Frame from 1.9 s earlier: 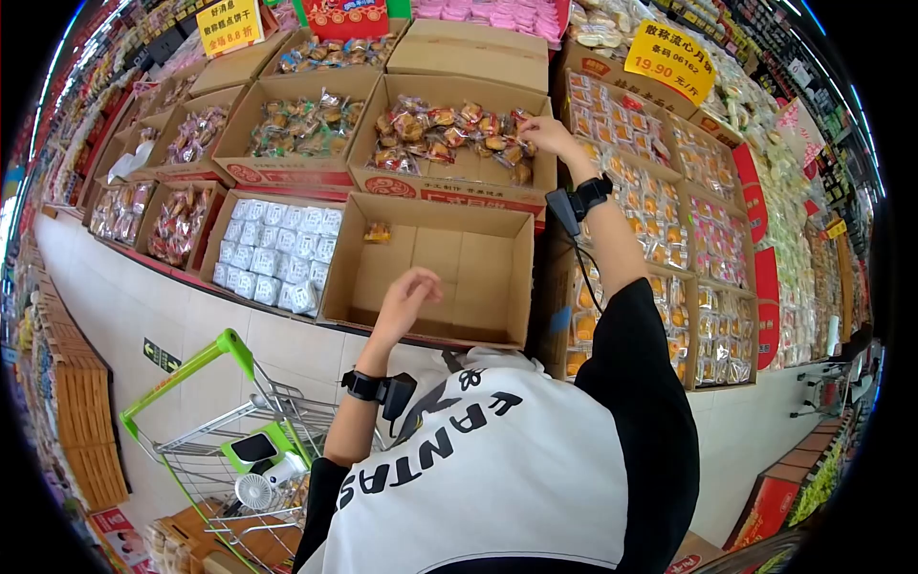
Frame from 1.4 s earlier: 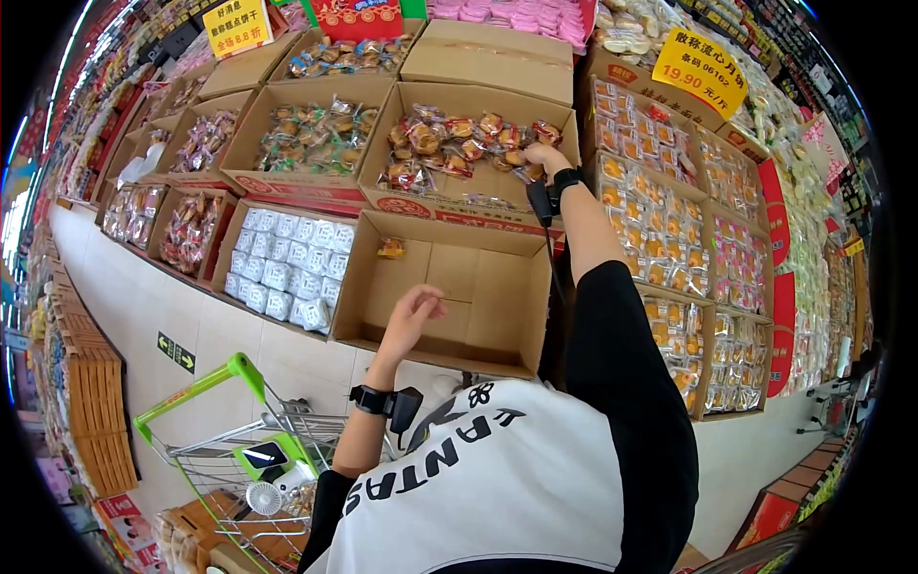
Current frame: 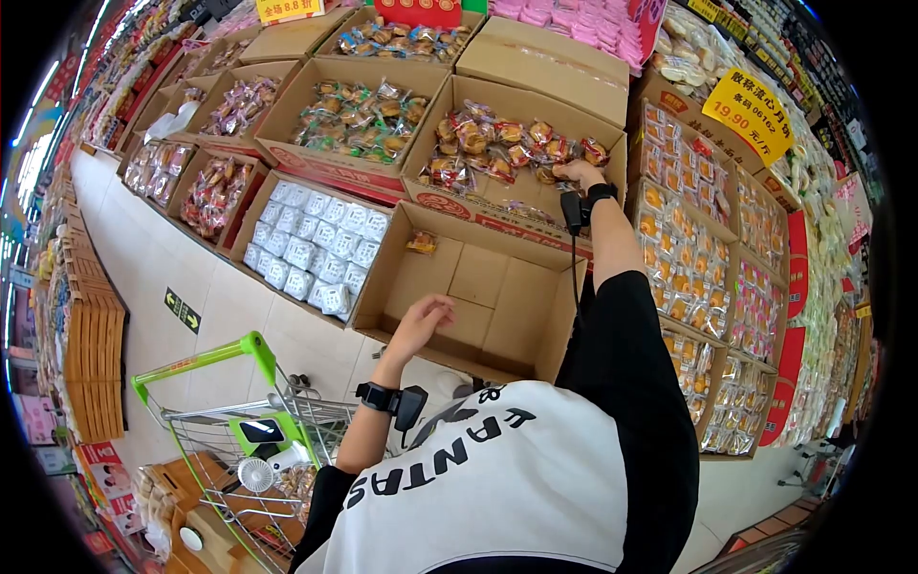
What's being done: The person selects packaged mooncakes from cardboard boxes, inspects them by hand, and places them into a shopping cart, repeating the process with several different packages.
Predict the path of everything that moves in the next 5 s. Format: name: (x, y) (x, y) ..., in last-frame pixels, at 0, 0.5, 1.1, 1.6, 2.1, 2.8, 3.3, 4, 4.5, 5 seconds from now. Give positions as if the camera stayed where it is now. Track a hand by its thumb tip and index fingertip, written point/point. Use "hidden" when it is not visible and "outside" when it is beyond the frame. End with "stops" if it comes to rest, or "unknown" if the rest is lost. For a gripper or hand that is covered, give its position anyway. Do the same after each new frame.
mooncake in clear and red wrapper: hidden (548, 165) (397, 320) (349, 403) (311, 409) (309, 414) (315, 411) (323, 411) (307, 428) (297, 459)
mooncake in clear and red wrapper: hidden (554, 139) (417, 266) (348, 355) (349, 362) (366, 378) (374, 393) (359, 434) (334, 443) (323, 465)
left hand: (445, 303)/(453, 304) (447, 311)/(456, 312) (360, 366)/(348, 329) (349, 418)/(316, 387) (323, 424)/(292, 400) (314, 425)/(288, 403) (317, 423)/(292, 403) (332, 424)/(307, 398) (322, 438)/(291, 413) (322, 481)/(272, 446)
right hand: (549, 166)/(562, 172) (556, 142)/(551, 132) (462, 250)/(369, 277) (365, 345)/(320, 357) (361, 361)/(334, 339) (372, 389)/(354, 337) (381, 411)/(361, 329) (372, 448)/(348, 411) (346, 451)/(325, 426) (334, 473)/(311, 449)

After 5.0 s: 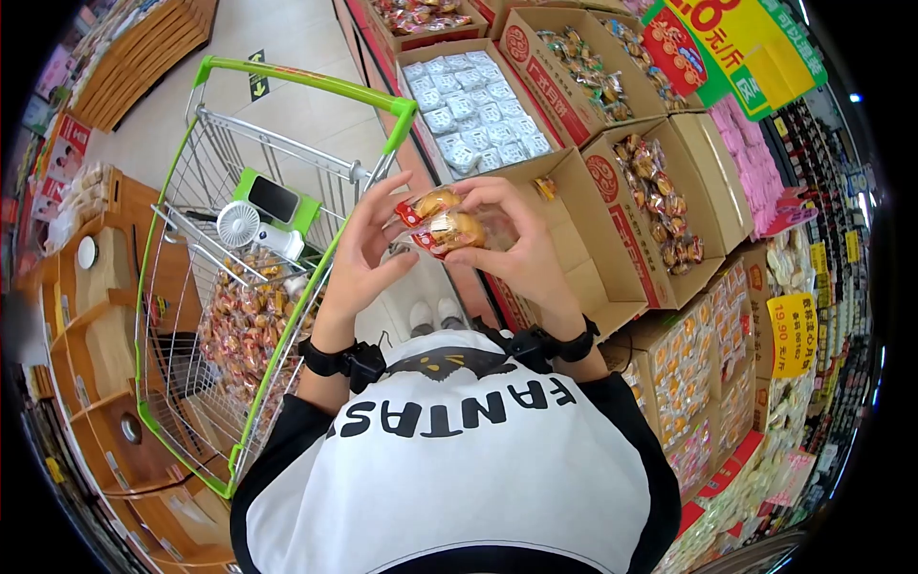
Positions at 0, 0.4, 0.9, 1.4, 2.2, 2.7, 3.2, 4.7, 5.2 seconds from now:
mooncake in clear and red wrapper: (432, 205) (334, 255) (274, 324) (194, 351) hidden hidden hidden hidden hidden
mooncake in clear and red wrapper: (455, 232) (357, 262) (290, 322) (203, 350) hidden hidden hidden hidden hidden
left hand: (416, 251)/(405, 175) (342, 277)/(322, 236) (270, 326)/(268, 310) (192, 365)/(196, 352) (322, 303)/(326, 312) (261, 317)/(278, 316) (255, 279)/(258, 284) (320, 282)/(328, 284) (245, 286)/(262, 289)
right hand: (452, 251)/(466, 207) (353, 266)/(358, 232) (297, 322)/(288, 296) (252, 374)/(210, 328) (355, 280)/(338, 269) (529, 192)/(517, 179) (538, 205)/(526, 194) (503, 212)/(497, 206) (462, 180)/(454, 176)

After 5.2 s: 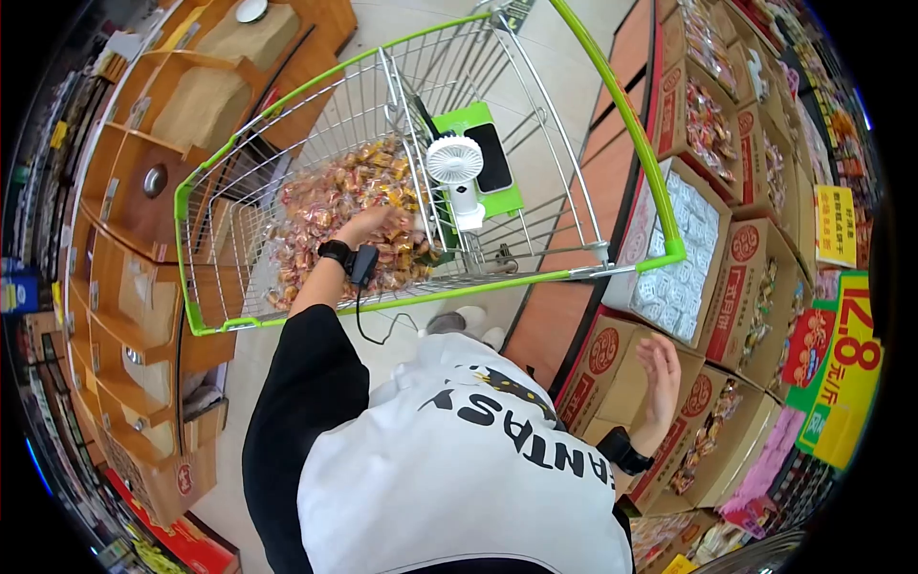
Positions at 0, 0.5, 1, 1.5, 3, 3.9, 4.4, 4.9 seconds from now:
left hand: (394, 201)/(403, 215) (317, 186)/(321, 182) (301, 140)/(302, 128) (637, 312)/(632, 308) (660, 430)/(665, 427) (676, 420)/(677, 422) (680, 406)/(681, 408) (677, 407)/(678, 409)
right hand: (656, 346)/(652, 332) (658, 345)/(651, 332) (660, 357)/(655, 355) (657, 397)/(661, 407) (688, 555)/(681, 554) (682, 473)/(688, 478) (680, 477)/(689, 478) (684, 482)/(684, 483)

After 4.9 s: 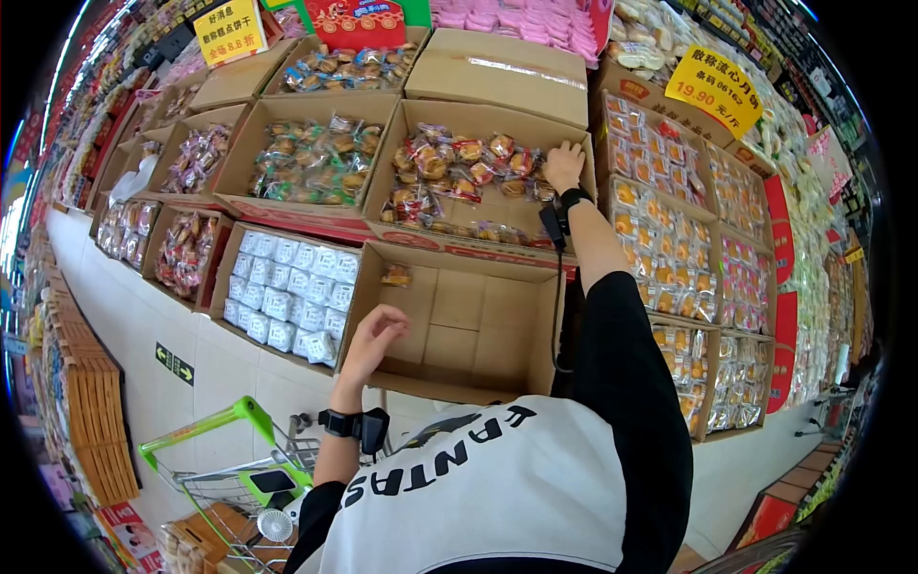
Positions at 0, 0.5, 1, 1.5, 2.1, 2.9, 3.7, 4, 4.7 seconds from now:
mooncake in clear and red wrapper: hidden (539, 176) (401, 318) (346, 400) (293, 434) (284, 499) (277, 527) (282, 534) (297, 537)
mooncake in clear and red wrapper: hidden (545, 162) (397, 287) (332, 379) (322, 398) (296, 456) (290, 483) (289, 489) (314, 535)
left hand: (399, 322)/(403, 317) (397, 333)/(400, 329) (373, 358)/(385, 351) (350, 409)/(344, 381) (280, 450)/(284, 416) (273, 502)/(268, 492) (282, 529)/(261, 514) (292, 540)/(263, 522) (312, 546)/(280, 525)
right hand: (554, 158)/(557, 155) (545, 148)/(556, 146) (430, 302)/(417, 293) (360, 394)/(346, 381) (341, 414)/(306, 347) (304, 462)/(277, 433) (288, 484)/(269, 459) (294, 493)/(268, 465) (317, 534)/(292, 519)

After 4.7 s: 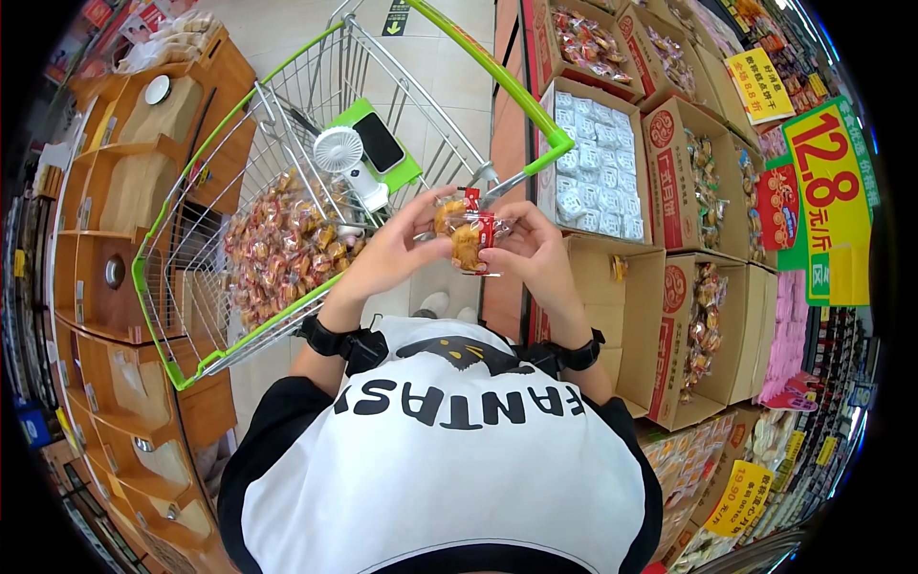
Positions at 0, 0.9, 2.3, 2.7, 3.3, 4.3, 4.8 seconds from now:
mooncake in clear and red wrapper: (455, 215) (310, 272) hidden hidden hidden hidden hidden
mooncake in clear and red wrapper: (472, 244) (326, 277) hidden hidden hidden hidden hidden
left hand: (452, 242)/(454, 187) (317, 284)/(296, 255) (306, 268)/(313, 261) (387, 255)/(397, 251) (504, 245)/(511, 244) (632, 295)/(625, 294) (648, 286)/(640, 296)
right hand: (486, 252)/(496, 214) (339, 286)/(338, 249) (356, 301)/(345, 295) (410, 286)/(399, 276) (521, 284)/(536, 288) (658, 381)/(656, 395) (718, 389)/(713, 392)

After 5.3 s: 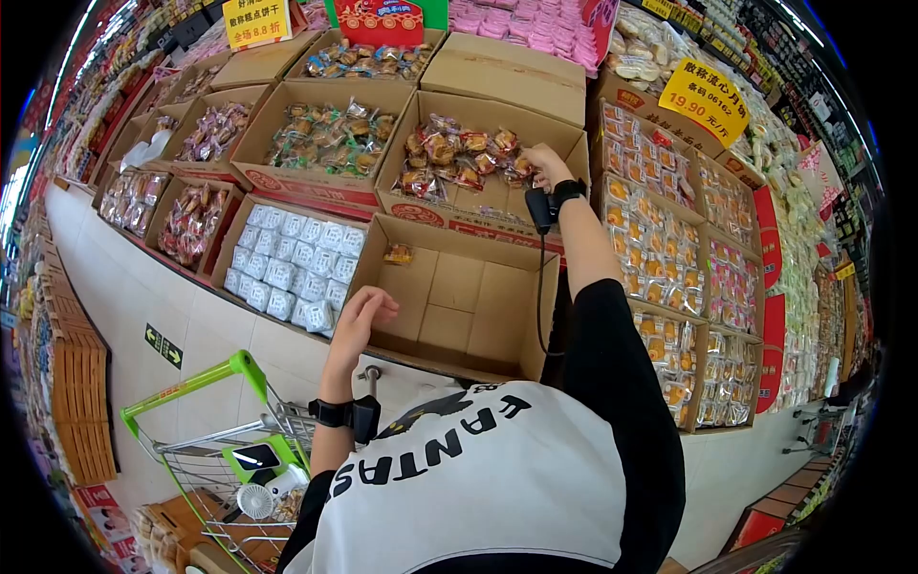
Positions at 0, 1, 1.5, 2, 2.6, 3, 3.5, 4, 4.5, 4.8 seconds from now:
mooncake in clear and red wrapper: hidden hidden hidden hidden (514, 182) (495, 163) (353, 304) (338, 399) (325, 400) (325, 396)
mooncake in clear and red wrapper: hidden hidden hidden hidden hidden (501, 147) (357, 280) (335, 373) (336, 350) (353, 352)
left hand: (377, 292)/(389, 299) (382, 282)/(393, 288) (382, 289)/(393, 295) (388, 298)/(399, 305) (393, 306)/(401, 313) (396, 320)/(401, 320) (353, 363)/(332, 333) (343, 410)/(320, 387) (321, 410)/(308, 400) (319, 407)/(308, 401)
right hand: (518, 151)/(527, 151) (492, 177)/(528, 147) (498, 173)/(532, 146) (500, 171)/(528, 152) (505, 178)/(518, 167) (483, 147)/(495, 131) (363, 304)/(341, 261) (348, 394)/(316, 358) (344, 341)/(319, 324) (359, 350)/(340, 312)

